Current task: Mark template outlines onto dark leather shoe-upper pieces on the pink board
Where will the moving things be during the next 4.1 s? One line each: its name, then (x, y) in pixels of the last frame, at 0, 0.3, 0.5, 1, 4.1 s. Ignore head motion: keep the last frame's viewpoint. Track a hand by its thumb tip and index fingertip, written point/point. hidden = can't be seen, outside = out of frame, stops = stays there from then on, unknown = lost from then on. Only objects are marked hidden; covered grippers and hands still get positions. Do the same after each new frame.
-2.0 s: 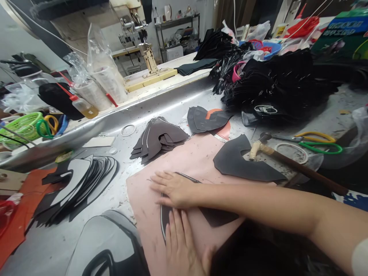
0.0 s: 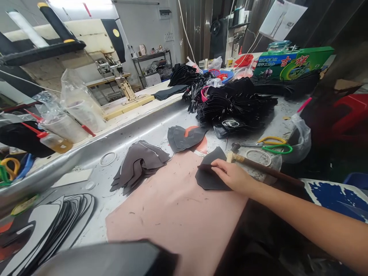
dark leather U-shaped piece: (209, 173) (220, 169) (190, 239) (169, 221) (159, 221)
grey and black shoe upper: hidden (173, 217) (158, 215) hidden hidden
right hand: (213, 167)/(210, 169) (217, 167)/(210, 169) (193, 223)/(187, 223) (180, 215)/(192, 219) (139, 196)/(147, 196)

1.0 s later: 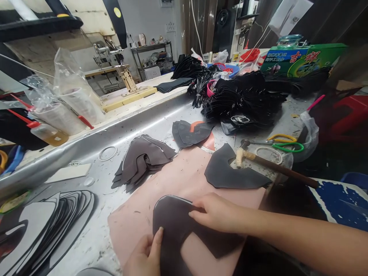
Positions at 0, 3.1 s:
dark leather U-shaped piece: (179, 220) (170, 221)
right hand: (192, 214)/(205, 218) (147, 193)/(155, 193)

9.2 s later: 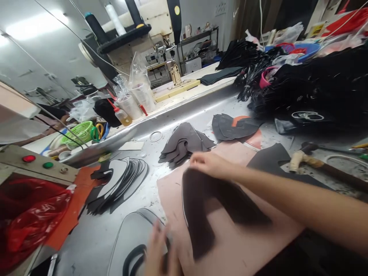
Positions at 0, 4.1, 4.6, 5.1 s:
dark leather U-shaped piece: (208, 190) (186, 132) stops
dark leather U-shaped piece: hidden hidden (206, 207) (216, 203)
right hand: (190, 163)/(191, 165) (263, 200)/(274, 205) (192, 196)/(199, 187) (193, 194)/(188, 183)

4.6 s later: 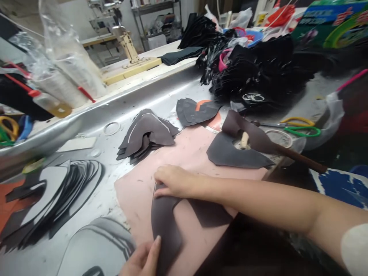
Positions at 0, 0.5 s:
dark leather U-shaped piece: (170, 205) (179, 199)
right hand: (154, 198)/(161, 186) (155, 195)/(149, 184)

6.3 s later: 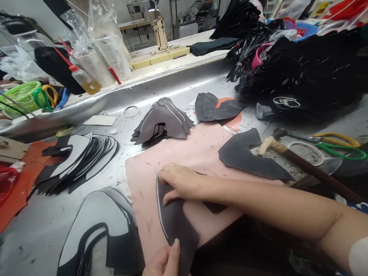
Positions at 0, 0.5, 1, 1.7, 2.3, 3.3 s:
dark leather U-shaped piece: (175, 205) (178, 204) (181, 207) (185, 191) (181, 192) (183, 156)
right hand: (162, 207)/(165, 186) (165, 212)/(164, 188) (168, 219)/(166, 190) (189, 252)/(193, 242) (190, 262)/(173, 232) (191, 143)/(190, 149)

